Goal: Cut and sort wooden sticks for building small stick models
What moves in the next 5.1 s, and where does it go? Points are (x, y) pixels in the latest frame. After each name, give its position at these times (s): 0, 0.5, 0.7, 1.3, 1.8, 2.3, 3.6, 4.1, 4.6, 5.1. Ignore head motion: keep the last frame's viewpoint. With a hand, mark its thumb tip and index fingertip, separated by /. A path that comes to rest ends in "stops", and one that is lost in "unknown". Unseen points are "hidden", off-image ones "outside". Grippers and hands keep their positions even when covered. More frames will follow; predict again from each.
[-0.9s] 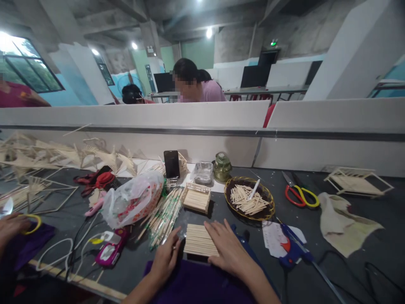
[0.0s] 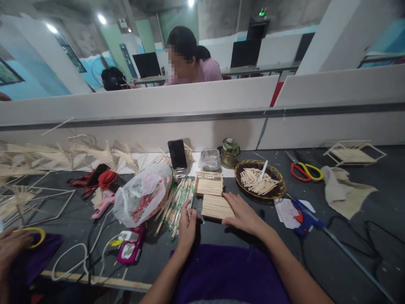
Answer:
short wooden stick: hidden hidden hidden hidden (214, 200) (215, 198) (206, 215) (202, 214) (209, 218) (219, 225)
short wooden stick: hidden hidden hidden hidden hidden hidden (240, 204) (230, 233) (225, 223) (217, 213)
left hand: (195, 210)/(191, 201) (190, 189)/(187, 182) (194, 187)/(191, 178) (190, 186)/(186, 178) (215, 193)/(217, 195) (219, 195)/(222, 195) (207, 199)/(210, 195) (199, 203)/(205, 199) (206, 205)/(213, 200) (218, 210)/(222, 204)
right hand: (224, 218)/(223, 195) (222, 194)/(223, 177) (226, 191)/(226, 174) (223, 189)/(223, 173) (261, 215)/(263, 211) (256, 222)/(258, 217) (242, 207)/(242, 209) (234, 232)/(233, 238) (229, 224)/(227, 228) (220, 217)/(216, 216)

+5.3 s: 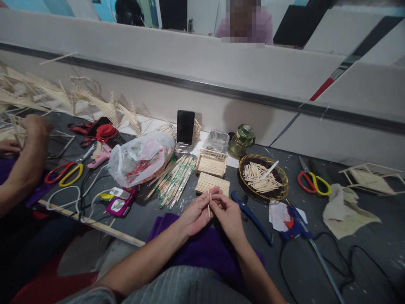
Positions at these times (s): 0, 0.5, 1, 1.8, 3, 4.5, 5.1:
blue-handled cutter: (249, 214) (249, 214) (249, 214) (249, 214) (249, 214) (243, 213) (275, 206)
short wooden stick: (209, 209) (202, 198) (204, 197) (199, 202) (206, 212) (200, 193) (222, 198)
short wooden stick: (210, 197) (211, 202) (211, 205) (212, 203) (219, 212) hidden hidden
left hand: (212, 194)/(218, 189) (212, 199)/(205, 187) (212, 199)/(205, 188) (217, 208)/(205, 182) (218, 217)/(210, 190) (214, 194)/(209, 177) (227, 199)/(222, 177)
right hand: (210, 201)/(208, 199) (213, 205)/(216, 190) (215, 211)/(213, 205) (218, 217)/(215, 210) (220, 212)/(219, 216) (237, 219)/(250, 207) (247, 214)/(249, 206)

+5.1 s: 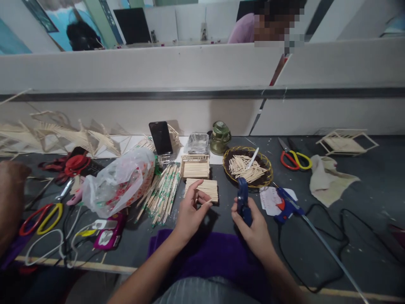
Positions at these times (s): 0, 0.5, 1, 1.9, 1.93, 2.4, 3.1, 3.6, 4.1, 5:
blue-handled cutter: (244, 203) (236, 196) (234, 210) (228, 216) (228, 216) (229, 216) (230, 217) (245, 205) (228, 216) (228, 217)
short wooden stick: (206, 203) (217, 212) (215, 204) (211, 208) (211, 208) (212, 209) (218, 212) (223, 206) hidden hidden
left hand: (211, 203)/(202, 181) (218, 210)/(211, 187) (217, 207)/(206, 181) (220, 208)/(209, 182) (220, 208)/(210, 182) (221, 209)/(211, 182) (222, 210)/(210, 181) (223, 204)/(208, 181) (221, 207)/(209, 183) (219, 209)/(211, 185)
right hand: (234, 212)/(235, 203) (223, 207)/(225, 198) (235, 217)/(231, 201) (232, 225)/(228, 207) (232, 225)/(228, 207) (233, 226)/(229, 208) (235, 226)/(229, 215) (242, 212)/(243, 199) (233, 222)/(231, 207) (232, 225)/(230, 210)

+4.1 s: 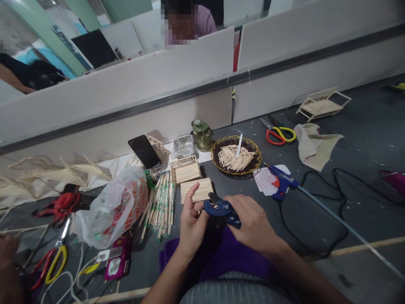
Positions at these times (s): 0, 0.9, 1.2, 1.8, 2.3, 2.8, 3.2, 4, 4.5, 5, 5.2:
blue-handled cutter: (222, 212) (222, 213) (224, 213) (226, 212) (222, 215) (223, 216) (225, 215) (236, 199) (244, 201) (236, 201) (232, 208)
left hand: (212, 205)/(197, 185) (210, 208)/(199, 187) (212, 208)/(200, 186) (209, 206)/(199, 185) (210, 209)/(199, 186) (210, 210)/(200, 186) (212, 208)/(202, 187) (204, 202)/(200, 191) (215, 214)/(202, 191) (211, 210)/(197, 188) (211, 210)/(194, 187)
right hand: (229, 216)/(224, 202) (230, 219)/(223, 206) (231, 220)/(225, 209) (234, 217)/(226, 203) (229, 220)/(222, 208) (231, 222)/(224, 212) (232, 221)/(228, 218) (231, 200)/(236, 189) (227, 196)/(225, 190) (242, 210)/(241, 192) (241, 220)/(229, 198)

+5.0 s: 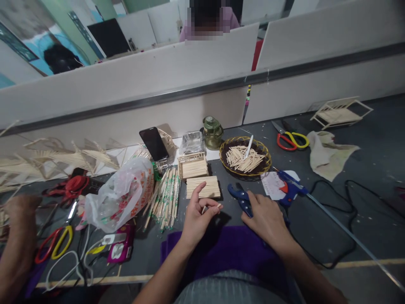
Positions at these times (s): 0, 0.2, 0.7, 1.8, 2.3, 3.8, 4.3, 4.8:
blue-handled cutter: (242, 200) (239, 206) (227, 215) (229, 215) (242, 195) (263, 201) stops
short wooden stick: (219, 206) (219, 207) hidden hidden (207, 194) (212, 205) (208, 216) (217, 217)
left hand: (219, 206)/(205, 184) (220, 206)/(203, 182) (217, 208)/(198, 182) (214, 209)/(200, 185) (213, 199)/(205, 187) (207, 206)/(200, 193) (209, 214)/(203, 202) (216, 219)/(210, 201)
right hand: (248, 210)/(248, 192) (247, 219)/(237, 197) (238, 226)/(228, 205) (240, 225)/(229, 205) (243, 202)/(247, 189) (211, 211)/(213, 206) (207, 219)/(210, 212) (215, 212)/(216, 214)

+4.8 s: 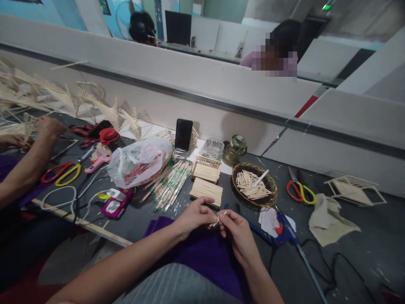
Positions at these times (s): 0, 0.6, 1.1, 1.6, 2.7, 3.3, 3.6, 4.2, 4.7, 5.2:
blue-handled cutter: (256, 228) (256, 228) (256, 228) (256, 228) (256, 228) (256, 228) (256, 228) (256, 228) (236, 219) (238, 201)
short wooden stick: (218, 220) (219, 213) (221, 213) (219, 211) (222, 210) (223, 212) (224, 212) (222, 209) (219, 205) hidden
left hand: (220, 221)/(215, 204) (217, 223)/(213, 199) (219, 224)/(212, 190) (217, 217)/(210, 190) (223, 216)/(221, 228) (224, 223)/(222, 232) (224, 221)/(224, 222) (225, 215)/(214, 189) (226, 203)/(215, 182) (232, 193)/(223, 169)
right hand: (220, 215)/(217, 217) (218, 212)/(215, 213) (221, 213)/(217, 216) (219, 211)/(216, 213) (223, 213)/(219, 215) (226, 210)/(221, 213) (225, 210)/(222, 216) (227, 216)/(230, 206) (237, 228)/(242, 214) (240, 212)/(241, 195)

